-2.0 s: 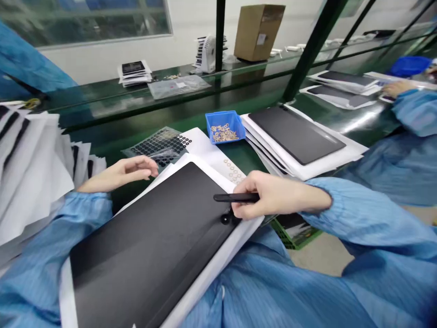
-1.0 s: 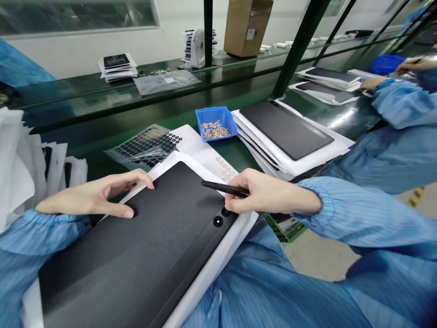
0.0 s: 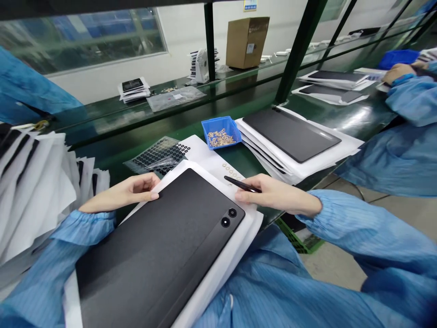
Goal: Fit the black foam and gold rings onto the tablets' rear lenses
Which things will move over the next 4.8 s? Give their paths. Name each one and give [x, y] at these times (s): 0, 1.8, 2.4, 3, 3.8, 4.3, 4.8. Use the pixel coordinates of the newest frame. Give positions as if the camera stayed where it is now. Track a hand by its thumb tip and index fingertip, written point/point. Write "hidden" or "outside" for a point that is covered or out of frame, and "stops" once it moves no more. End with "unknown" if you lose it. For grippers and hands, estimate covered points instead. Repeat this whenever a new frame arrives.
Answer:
black tweezers: [242, 185] hidden [231, 146] [167, 157] [241, 150] [240, 151] [257, 179]
black tablet on white wrap: [157, 252] hidden [293, 134] stops
gold adhesive ring: hidden hidden hidden hidden hidden [228, 168] [233, 210]
left hand: [161, 200]/[155, 195] [159, 174]/[153, 178] [161, 176]/[151, 181] [146, 175]/[144, 178] [155, 216]/[173, 207] [156, 213]/[174, 206] unknown

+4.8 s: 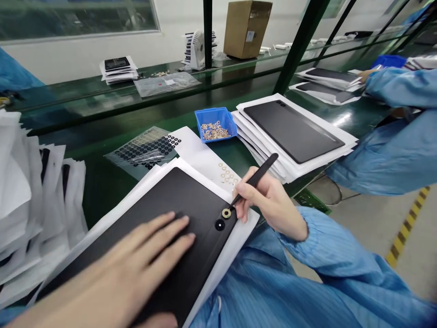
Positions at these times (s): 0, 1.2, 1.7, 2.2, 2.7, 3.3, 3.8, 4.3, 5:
black tweezers: [255, 179] [259, 182] [266, 188] [271, 197] [273, 210] [277, 199] [292, 175] [222, 98] [144, 153]
gold adhesive ring: [226, 213] [229, 213] [228, 213] [227, 213] [227, 214] [228, 215] [234, 198] hidden hidden
right hand: [237, 185]/[243, 190] [238, 187]/[245, 194] [238, 196]/[244, 200] [237, 205]/[246, 206] [239, 218]/[246, 218] [244, 206]/[245, 206] [252, 175]/[257, 179] [215, 106]/[213, 104] [141, 161]/[144, 161]

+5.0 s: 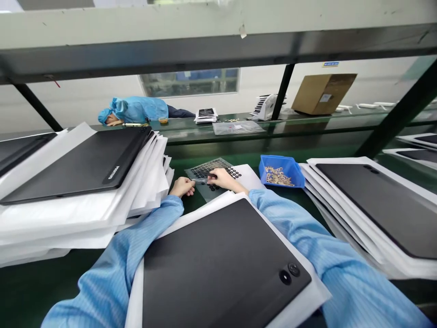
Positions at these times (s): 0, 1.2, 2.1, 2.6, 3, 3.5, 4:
black tweezers: [212, 175] [210, 178] [225, 165] [313, 250] [308, 247] [301, 250] [322, 235]
black tablet on white wrap: [218, 269] [218, 269] [218, 269] [209, 262] [205, 257] [207, 252] [203, 258]
black lens ring: hidden hidden [220, 179] [297, 271] [293, 268] [292, 268] [287, 268]
left hand: [199, 181]/[197, 186] [207, 179]/[208, 180] unknown
right hand: [208, 181]/[210, 181] [209, 183]/[210, 187] [222, 178]/[227, 181] [297, 266]/[305, 276] [294, 265]/[297, 272] [297, 270]/[302, 274] [297, 236]/[313, 249]

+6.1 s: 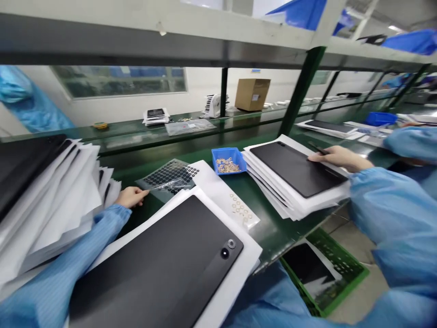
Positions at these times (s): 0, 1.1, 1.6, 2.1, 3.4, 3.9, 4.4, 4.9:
black tweezers: [318, 149] [222, 168] [253, 190] [251, 192] [257, 216] [259, 217] [273, 226] [272, 230]
gold adhesive ring: hidden hidden hidden [236, 205] [233, 239] stops
right hand: [310, 157]/[318, 161] [210, 173]/[216, 183] [236, 191]/[243, 194] [236, 191]/[244, 196] [243, 213]/[248, 226] [243, 214]/[249, 227] [252, 227]/[254, 229] [248, 234]/[251, 234]

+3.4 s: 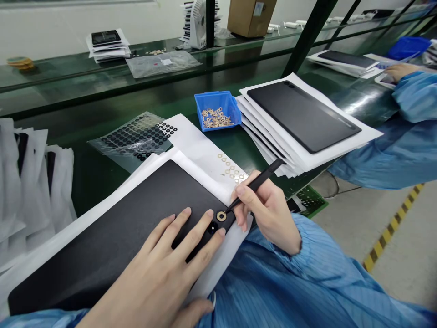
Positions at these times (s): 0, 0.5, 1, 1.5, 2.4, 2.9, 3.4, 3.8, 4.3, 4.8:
black tweezers: [255, 185] [257, 186] [277, 198] [273, 201] [227, 75] [216, 76] [133, 141] [127, 138] [129, 134] [128, 142]
clear sheet of black foam rings: [133, 138] [133, 138] [133, 138] [133, 138] [133, 138] [133, 138] [135, 144] [128, 146] [138, 147] [138, 144]
gold adhesive ring: [221, 216] [222, 216] [222, 213] [222, 214] [215, 104] hidden hidden hidden hidden hidden
left hand: [202, 282]/[223, 236] [206, 286]/[225, 236] [221, 283]/[220, 220] [227, 282]/[221, 222] [120, 160]/[116, 168] [125, 164]/[122, 169] [120, 158]/[115, 157] [122, 150]/[125, 151] [126, 150]/[130, 151] [122, 149]/[127, 149]
right hand: [236, 184]/[241, 195] [235, 186]/[242, 197] [247, 200]/[250, 201] [241, 208]/[245, 207] [214, 83]/[217, 83] [207, 83]/[209, 89] [131, 153]/[134, 150] [122, 151]/[131, 149] [128, 139]/[129, 140] [130, 147]/[130, 151]

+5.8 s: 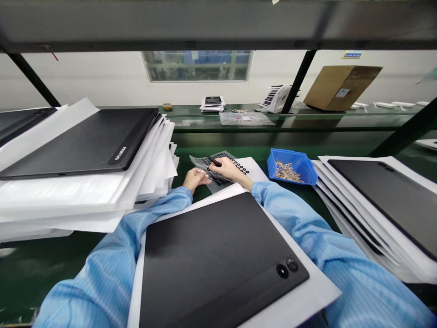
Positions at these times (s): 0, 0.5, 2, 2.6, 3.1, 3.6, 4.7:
black tweezers: [215, 162] [247, 169] [299, 243] [303, 232] [312, 224] [308, 214] outside
black tablet on white wrap: [217, 264] [217, 264] [219, 250] [216, 252] [222, 271] [221, 223] [414, 203]
black lens ring: hidden [234, 183] [291, 264] [288, 265] [301, 250] [283, 179] hidden
left hand: [206, 168]/[206, 169] [205, 172]/[204, 173] [219, 221]/[213, 208] [227, 204]/[220, 194] [225, 204]/[226, 190] [219, 167]/[212, 165] [201, 174]/[197, 176]
right hand: [210, 167]/[217, 170] [237, 182]/[242, 186] [296, 265]/[305, 270] [290, 240]/[297, 250] [298, 226]/[314, 239] [299, 179]/[285, 206] outside

